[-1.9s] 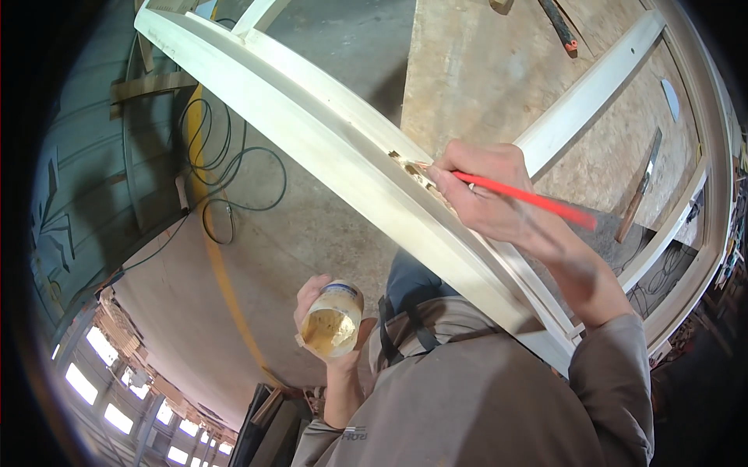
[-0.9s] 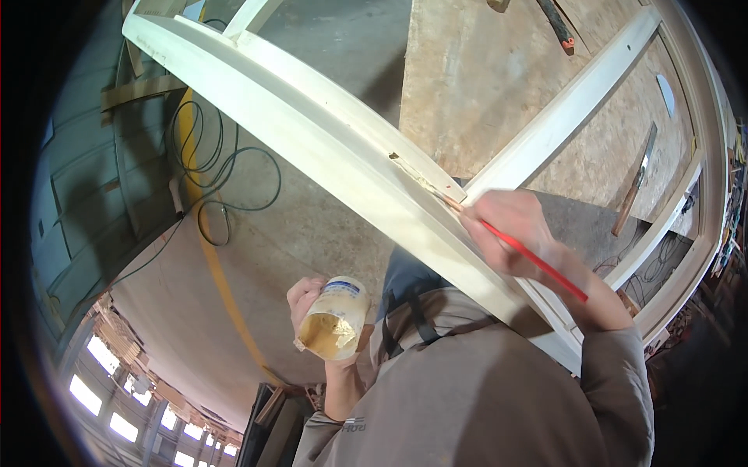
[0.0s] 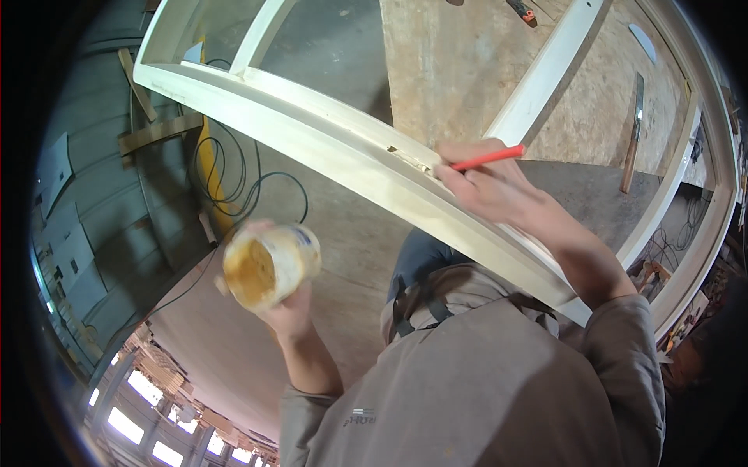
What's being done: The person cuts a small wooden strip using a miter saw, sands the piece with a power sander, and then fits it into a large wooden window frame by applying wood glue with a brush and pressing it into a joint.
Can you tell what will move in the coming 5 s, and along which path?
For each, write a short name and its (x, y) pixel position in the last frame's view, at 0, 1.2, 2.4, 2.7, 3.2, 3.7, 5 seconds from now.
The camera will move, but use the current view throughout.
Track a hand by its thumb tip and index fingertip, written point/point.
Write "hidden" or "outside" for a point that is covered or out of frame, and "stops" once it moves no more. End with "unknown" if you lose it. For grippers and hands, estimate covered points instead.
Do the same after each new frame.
plastic glue jar: (270, 265) (485, 23) stops
red-handled brush: (477, 161) (556, 55) stops
small wooden strip: hidden (412, 16) (421, 175) (418, 176) (424, 179) (418, 180) hidden
left hand: (298, 278)/(221, 244) (428, 44)/(417, 23) (276, 208)/(275, 205) (280, 158)/(277, 150) (396, 161)/(382, 142) (396, 164)/(381, 145) (401, 119)/(398, 77)
right hand: (440, 168)/(455, 173) (528, 113)/(530, 100) (457, 194)/(456, 189) (445, 189)/(446, 188) (447, 180)/(455, 158) (439, 189)/(446, 178) (492, 159)/(493, 152)

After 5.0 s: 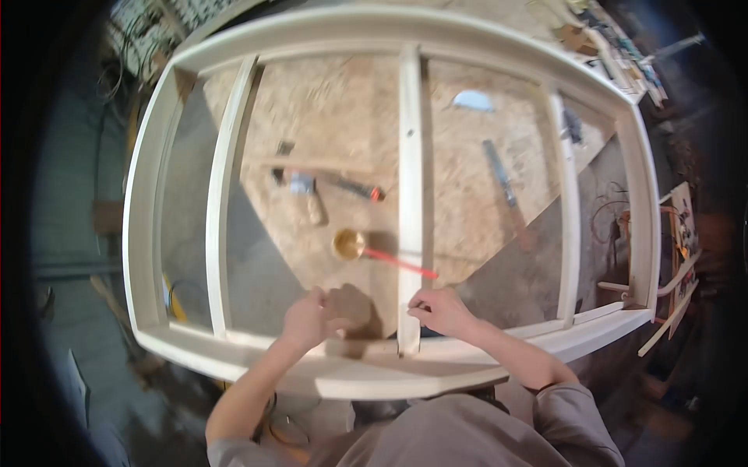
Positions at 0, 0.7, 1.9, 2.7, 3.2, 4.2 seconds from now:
plastic glue jar: (348, 244) (353, 210) (223, 136) hidden hidden hidden
red-handled brush: (395, 262) (358, 248) hidden hidden hidden hidden
left hand: (343, 325)/(324, 295) (350, 235)/(330, 201) (267, 135)/(249, 118) (644, 326)/(652, 323) (662, 282)/(665, 279) (636, 137)/(635, 134)
right hand: (414, 315)/(412, 308) (468, 306)/(468, 299) (546, 395)/(547, 391) (633, 355)/(634, 351) (662, 283)/(662, 280) (653, 99)/(652, 98)

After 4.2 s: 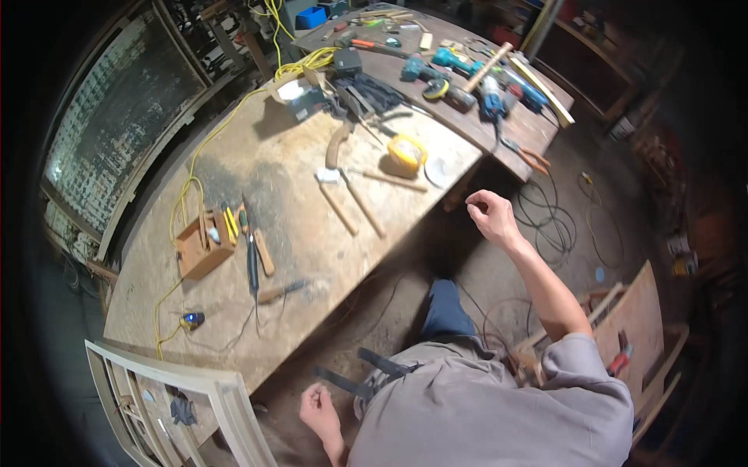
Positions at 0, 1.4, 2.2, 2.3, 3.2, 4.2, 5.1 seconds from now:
teal cordless drill: (421, 71) hidden hidden hidden outside outside hidden
left hand: (326, 390)/(323, 386) (454, 377)/(453, 380) (405, 448)/(404, 445) (420, 450)/(420, 448) (428, 466)/(426, 465) outside outside
right hand: (470, 205)/(470, 200) (305, 130)/(302, 127) (213, 427)/(212, 425) (213, 453)/(214, 451) outside outside outside

